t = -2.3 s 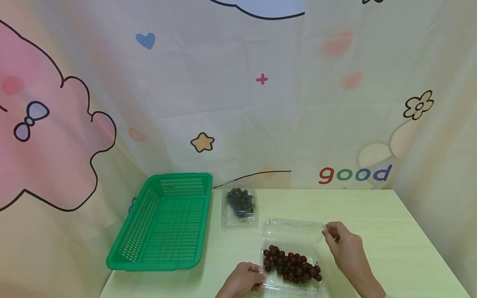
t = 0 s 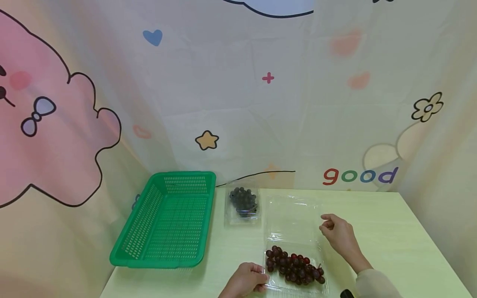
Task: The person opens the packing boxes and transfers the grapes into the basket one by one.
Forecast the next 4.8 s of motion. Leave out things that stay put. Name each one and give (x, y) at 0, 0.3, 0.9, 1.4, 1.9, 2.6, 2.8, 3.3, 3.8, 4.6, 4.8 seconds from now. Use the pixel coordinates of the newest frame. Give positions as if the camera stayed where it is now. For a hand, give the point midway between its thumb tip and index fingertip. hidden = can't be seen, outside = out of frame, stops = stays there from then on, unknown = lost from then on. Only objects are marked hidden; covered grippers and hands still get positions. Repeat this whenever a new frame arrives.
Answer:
right hand: (317, 218) (317, 219) (315, 224) (314, 226) (314, 226) (314, 226) (314, 226) (315, 228) (319, 235) (322, 250) (321, 255)

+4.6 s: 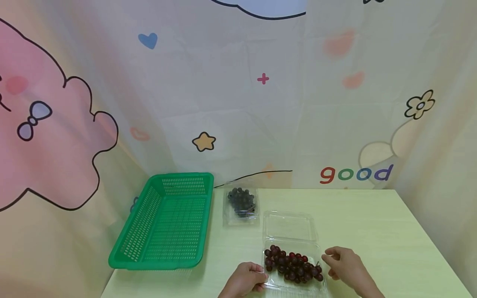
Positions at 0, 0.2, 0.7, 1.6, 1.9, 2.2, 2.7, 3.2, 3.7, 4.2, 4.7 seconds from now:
left hand: (267, 267) (267, 267) (267, 267) (267, 265) (263, 256) (262, 247) (274, 238) (284, 234) (297, 237) (308, 245) (315, 252)
right hand: (320, 248) (319, 253) (320, 268) stops

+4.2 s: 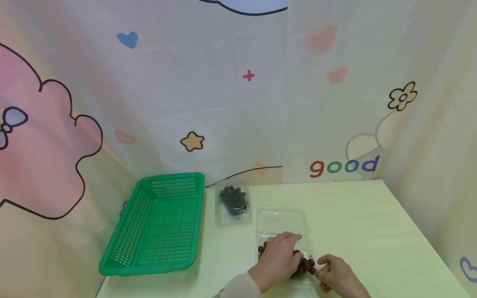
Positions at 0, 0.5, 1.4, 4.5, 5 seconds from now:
left hand: (300, 238) (307, 245) (308, 250) unknown

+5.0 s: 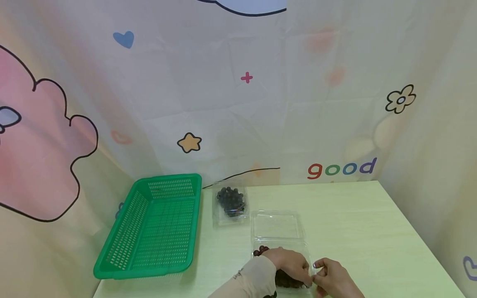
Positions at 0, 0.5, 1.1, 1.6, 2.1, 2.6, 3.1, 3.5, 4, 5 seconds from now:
bunch of red grapes: (282, 270) (281, 269) (280, 266) (280, 265) (279, 265) (280, 264) (280, 262) (279, 261) (278, 259) (274, 252)
left hand: (303, 271) (297, 269) (299, 258) (299, 251) (298, 250) (296, 247) (293, 245) (290, 242) (289, 238) (282, 230)

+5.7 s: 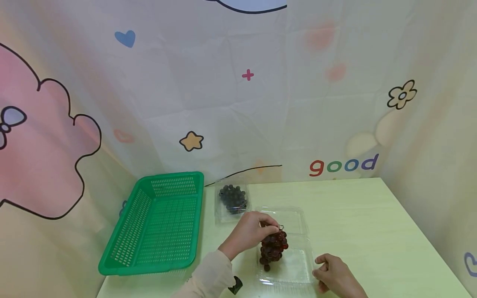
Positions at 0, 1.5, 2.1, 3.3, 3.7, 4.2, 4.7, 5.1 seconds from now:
bunch of red grapes: (273, 246) (272, 237) (272, 233) (271, 219) (270, 217) (265, 216) (256, 214) (249, 214)
left hand: (279, 224) (277, 216) (277, 211) (276, 195) (275, 190) (271, 190) (262, 189) (254, 188)

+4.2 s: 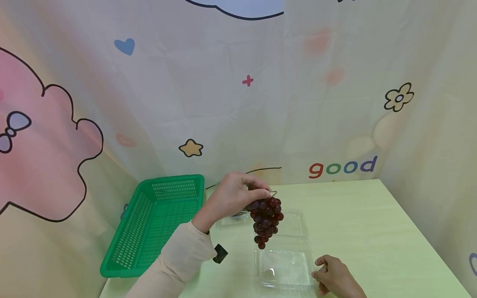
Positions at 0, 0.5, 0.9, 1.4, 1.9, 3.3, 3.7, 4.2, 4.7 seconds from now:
bunch of red grapes: (265, 218) (256, 215) (249, 216) (236, 214) (224, 213) (190, 218) (179, 219) (163, 219) (152, 223)
left hand: (270, 192) (261, 191) (253, 190) (240, 189) (227, 188) (193, 192) (181, 191) (165, 192) (154, 196)

